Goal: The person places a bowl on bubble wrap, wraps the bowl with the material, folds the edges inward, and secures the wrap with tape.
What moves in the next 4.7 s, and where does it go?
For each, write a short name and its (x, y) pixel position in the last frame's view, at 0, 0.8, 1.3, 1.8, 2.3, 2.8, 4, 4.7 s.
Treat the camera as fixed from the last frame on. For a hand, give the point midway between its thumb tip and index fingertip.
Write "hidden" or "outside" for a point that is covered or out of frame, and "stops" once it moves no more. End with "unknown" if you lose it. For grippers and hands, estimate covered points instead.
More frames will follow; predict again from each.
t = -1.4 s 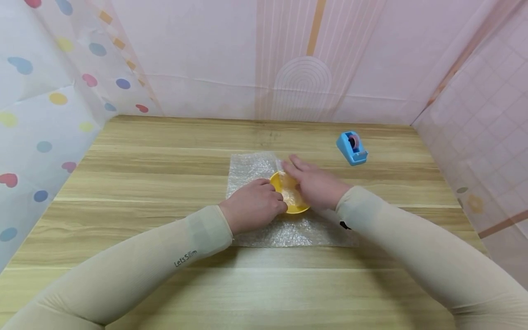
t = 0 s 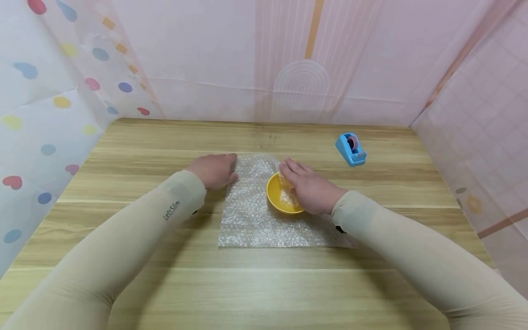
left hand: (225, 168) (226, 168) (228, 172) (235, 163) (233, 153) (240, 167) (257, 183) (263, 186)

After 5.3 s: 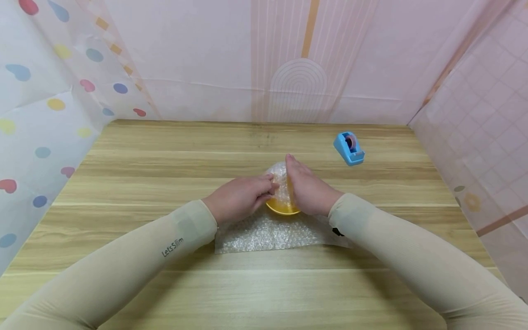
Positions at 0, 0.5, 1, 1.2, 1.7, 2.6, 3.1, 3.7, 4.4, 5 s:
left hand: (264, 194) (270, 207) (270, 210) (270, 211) (269, 213) stops
right hand: (279, 171) (277, 173) (276, 171) (277, 169) (285, 165) (292, 170) (296, 176) (306, 200) (312, 213) (315, 219)

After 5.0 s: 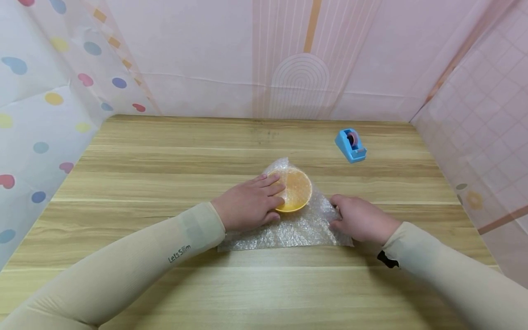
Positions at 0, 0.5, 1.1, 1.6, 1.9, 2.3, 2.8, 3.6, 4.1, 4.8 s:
left hand: (267, 211) (267, 211) (267, 212) (267, 212) (267, 209) (270, 207) (273, 204) (271, 207) (277, 223) (277, 225)
right hand: (316, 217) (314, 206) (307, 203) (301, 195) (293, 194) (288, 189) (285, 184) (285, 186) (284, 186) (280, 174)

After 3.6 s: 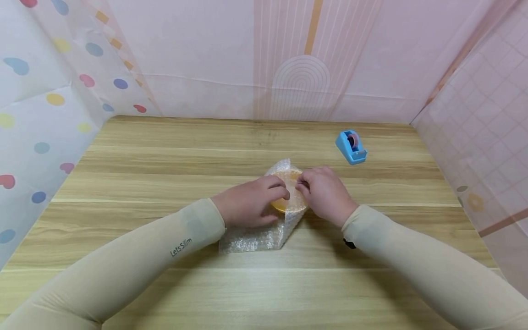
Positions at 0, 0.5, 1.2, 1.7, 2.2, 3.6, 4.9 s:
left hand: (271, 208) (277, 225) (277, 226) (277, 226) (277, 226) (248, 183) (219, 225)
right hand: (285, 187) (284, 187) (280, 175) (278, 179) (279, 178) (264, 170) (263, 170)

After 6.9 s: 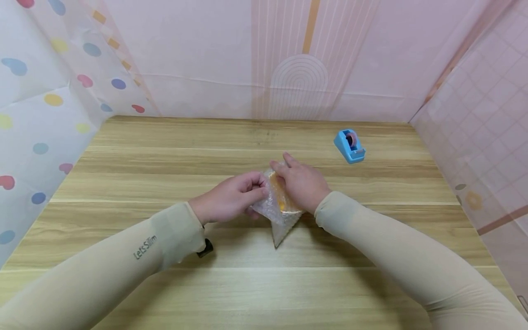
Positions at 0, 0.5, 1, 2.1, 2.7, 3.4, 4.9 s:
left hand: (257, 193) (258, 213) (260, 216) (265, 209) stops
right hand: (263, 171) (261, 177) (267, 173) (274, 166) (277, 169) (277, 171) (280, 164)

